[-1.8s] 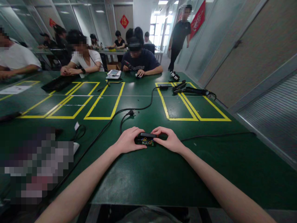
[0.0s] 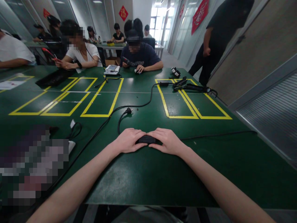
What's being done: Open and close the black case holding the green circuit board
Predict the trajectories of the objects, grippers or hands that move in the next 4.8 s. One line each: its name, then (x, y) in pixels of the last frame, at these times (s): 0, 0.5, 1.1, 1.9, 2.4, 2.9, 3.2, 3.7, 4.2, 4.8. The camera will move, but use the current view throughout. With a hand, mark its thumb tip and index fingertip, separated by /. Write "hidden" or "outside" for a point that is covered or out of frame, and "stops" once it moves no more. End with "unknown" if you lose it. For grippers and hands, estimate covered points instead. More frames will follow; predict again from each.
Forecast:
black case lid: (147, 138) (143, 135) (145, 136) (150, 130) (207, 103) (204, 111) (205, 111) (210, 110) stops
black case base: (147, 142) (145, 139) (145, 139) (150, 135) (206, 106) (203, 114) (204, 114) (205, 114) stops
left hand: (147, 144)/(145, 137) (148, 139)/(141, 139) (147, 142)/(142, 138) (144, 135)/(147, 124) (141, 134)/(144, 131) (141, 134)/(144, 132) (141, 135)/(144, 133) (141, 135)/(143, 134) stops
right hand: (149, 145)/(145, 137) (153, 140)/(145, 135) (149, 141)/(146, 137) (152, 135)/(146, 125) (201, 106)/(205, 101) (198, 113)/(202, 109) (201, 115)/(205, 109) (213, 110)/(211, 113) unknown

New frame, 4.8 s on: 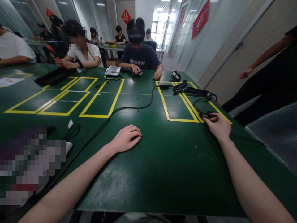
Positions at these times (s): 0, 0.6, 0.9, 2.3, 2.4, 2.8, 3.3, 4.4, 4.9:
black case lid: (212, 114) (212, 114) (213, 114) (212, 113) (212, 113) (197, 114) (146, 137) (145, 133) (145, 133)
black case base: (207, 118) (206, 118) (205, 117) (204, 118) (204, 118) (186, 118) (145, 162) (147, 155) (147, 155)
green circuit board with cord: (207, 115) (208, 116) (210, 116) (214, 118) (214, 118) (194, 118) (150, 151) (151, 144) (147, 142)
left hand: (141, 137)/(142, 138) (140, 137)/(142, 138) (140, 137)/(142, 138) (140, 137)/(141, 138) (140, 137)/(141, 138) (140, 136)/(142, 138) (147, 158)/(138, 148) (145, 152)/(144, 139) (146, 146)/(145, 140)
right hand: (204, 118)/(208, 115) (203, 119)/(217, 119) (205, 119)/(217, 117) unknown

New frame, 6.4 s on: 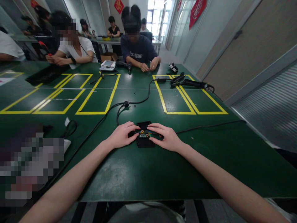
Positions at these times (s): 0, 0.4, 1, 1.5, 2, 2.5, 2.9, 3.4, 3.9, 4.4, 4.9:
green circuit board with cord: (145, 134) (145, 133) (145, 130) (145, 132) (145, 132) (144, 130) (144, 130) (144, 129) (145, 137) (145, 140) (146, 140)
left hand: (137, 133)/(140, 130) (136, 132)/(135, 131) (136, 130)/(136, 129) (137, 137)/(138, 125) (137, 138)/(138, 125) (134, 129)/(132, 130) (132, 125)/(124, 133) (133, 122)/(121, 128) (135, 133)/(121, 135) (136, 136)/(121, 136) (137, 136)/(122, 137)
right hand: (151, 137)/(146, 130) (155, 131)/(157, 133) (155, 129)/(156, 132) (152, 141)/(150, 124) (151, 141)/(149, 122) (157, 126)/(161, 132) (161, 122)/(172, 133) (162, 124)/(173, 132) (162, 131)/(175, 135) stops

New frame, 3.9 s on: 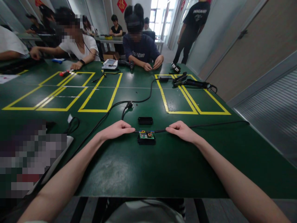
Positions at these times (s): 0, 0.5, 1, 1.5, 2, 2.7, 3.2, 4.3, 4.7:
black case lid: (145, 120) (145, 120) (145, 120) (145, 120) (145, 120) (145, 120) (145, 121) (147, 127) (147, 128)
left hand: (137, 130)/(122, 132) (138, 134)/(123, 134) (139, 134)/(123, 135) (138, 137)/(126, 140) (137, 138)/(135, 139) (137, 134)/(135, 136) (143, 137)/(141, 121) (143, 140)/(144, 123) (143, 140)/(144, 124)
right hand: (164, 129)/(177, 134) (163, 130)/(177, 135) (163, 129)/(177, 134) (163, 135)/(175, 139) (159, 136)/(163, 142) (157, 134)/(160, 138) (158, 127)/(157, 127) (154, 130)/(152, 126) (154, 130)/(152, 127)

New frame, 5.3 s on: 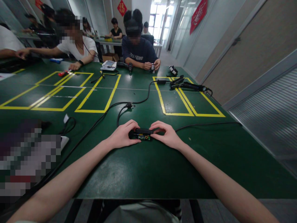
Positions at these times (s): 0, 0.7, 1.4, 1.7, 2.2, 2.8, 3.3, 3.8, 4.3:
black case lid: (144, 131) (144, 134) (145, 135) (145, 135) (145, 137) (144, 136) (143, 135) (143, 135) (164, 119)
black case base: (144, 139) (144, 139) (145, 140) (145, 140) (145, 141) (145, 140) (143, 139) (143, 139) (162, 122)
left hand: (140, 141)/(139, 131) (140, 140)/(139, 136) (143, 140)/(143, 135) (144, 140)/(143, 135) (145, 142)/(143, 136) (145, 142)/(138, 135) (145, 141)/(136, 139) (145, 141)/(141, 136) (142, 137)/(146, 125)
right hand: (151, 135)/(149, 132) (151, 142)/(154, 138) (147, 141)/(143, 135) (146, 141)/(143, 134) (146, 143)/(143, 135) (146, 143)/(142, 132) (146, 141)/(143, 134) (149, 139)/(144, 133) (166, 124)/(161, 114)

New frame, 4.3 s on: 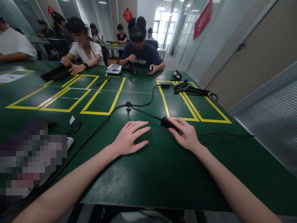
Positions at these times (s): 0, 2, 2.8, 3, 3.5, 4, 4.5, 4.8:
black case lid: (168, 123) (215, 118) (214, 118) (214, 117) (215, 117) (209, 118) (148, 137) (149, 135)
black case base: (167, 126) (212, 120) (207, 122) (206, 121) (206, 122) (198, 121) (154, 158) (154, 158)
green circuit board with cord: hidden hidden (209, 119) (209, 118) (214, 120) (208, 121) (154, 147) (155, 143)
left hand: (147, 141)/(151, 129) (144, 140)/(147, 138) (144, 141)/(146, 139) (144, 140)/(146, 139) (144, 141)/(146, 140) (144, 140)/(146, 140) (144, 144)/(148, 139) (144, 146)/(146, 142)
right hand: (171, 128)/(166, 118) (208, 118)/(223, 112) (215, 117)/(218, 114) (216, 117)/(219, 114) (218, 118)/(230, 113) (197, 121)/(201, 120) (151, 151)/(147, 142) (152, 151)/(147, 139)

